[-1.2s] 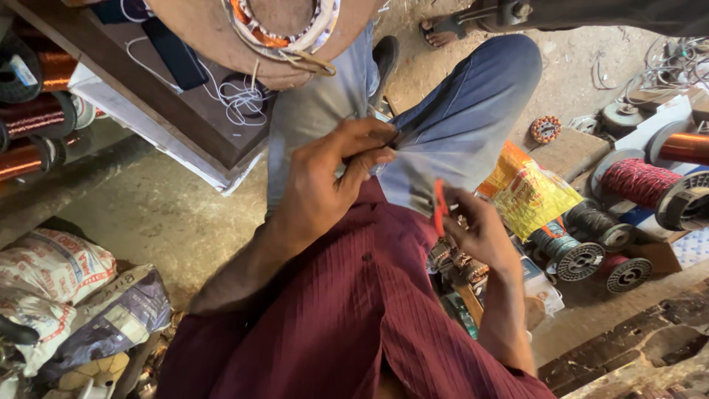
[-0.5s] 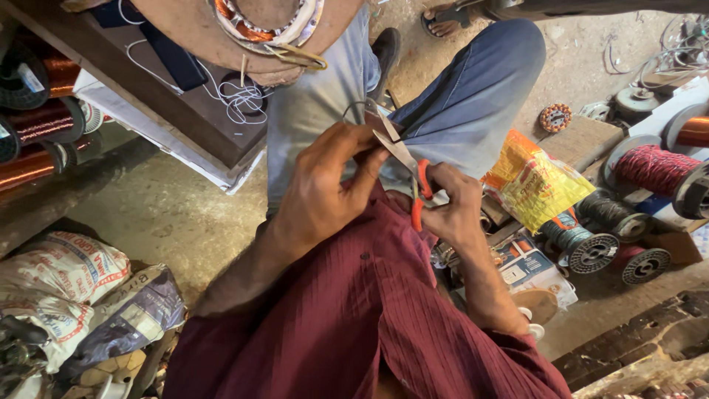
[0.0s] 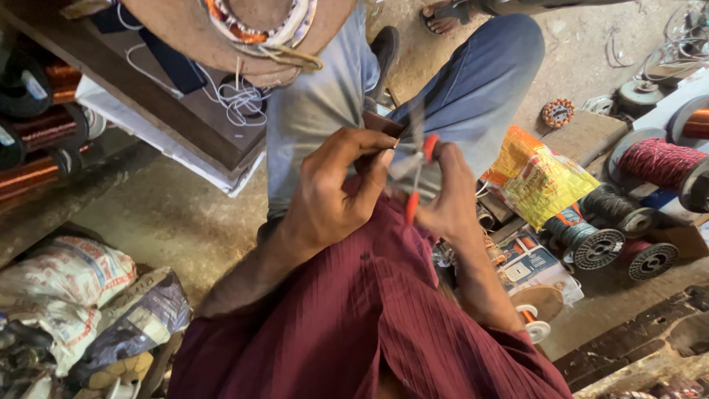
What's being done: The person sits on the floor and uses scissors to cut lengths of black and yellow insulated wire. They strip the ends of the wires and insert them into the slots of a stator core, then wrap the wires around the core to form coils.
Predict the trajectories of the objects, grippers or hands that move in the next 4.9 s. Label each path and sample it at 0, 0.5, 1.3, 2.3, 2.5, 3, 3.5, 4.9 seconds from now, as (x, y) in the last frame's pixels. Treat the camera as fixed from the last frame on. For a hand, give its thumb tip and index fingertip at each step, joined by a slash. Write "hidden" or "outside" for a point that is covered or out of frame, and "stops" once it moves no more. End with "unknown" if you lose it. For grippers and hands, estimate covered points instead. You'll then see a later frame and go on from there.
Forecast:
orange-handled scissors: (419, 166) (404, 195) stops
short black insulated wire: (393, 145) (414, 158) (397, 161) (306, 111) (352, 71) (278, 114) hidden hidden
copper-wound stator core: (259, 7) (259, 7) (259, 7) (259, 7) (259, 7) (259, 7) (259, 7) outside
left hand: (389, 156)/(385, 141) (402, 164)/(402, 152) (373, 175)/(368, 167) (352, 176)/(363, 164) (342, 185)/(344, 153) (272, 121)/(277, 112) (273, 71)/(266, 39) (272, 65)/(283, 32)
right hand: (402, 192)/(430, 162) (415, 190)/(431, 156) (469, 141)/(455, 173) (324, 93)/(341, 66) (346, 52)/(354, 30) (324, 37)/(322, 13) (358, 37)/(362, 27) (324, 48)/(327, 26)

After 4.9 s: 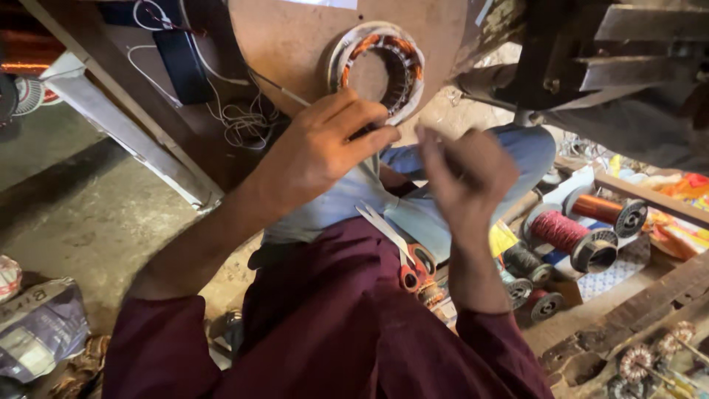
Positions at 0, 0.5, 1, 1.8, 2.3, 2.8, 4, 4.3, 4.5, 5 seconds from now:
copper-wound stator core: (377, 73) (375, 75) (370, 77) (366, 75) (365, 76) stops
left hand: (368, 149)/(390, 130) (368, 150)/(392, 133) (379, 152)/(396, 136) (376, 158)/(393, 139) (379, 157)/(393, 138) (376, 159)/(392, 141) stops
right hand: (408, 143)/(417, 129) (411, 150)/(417, 136) (403, 152)/(416, 145) (392, 170)/(399, 156) (393, 171)/(398, 154) (392, 170)/(397, 154) (399, 164)/(407, 153) (392, 173)/(396, 157) (402, 164)/(406, 146) (398, 168)/(404, 151)

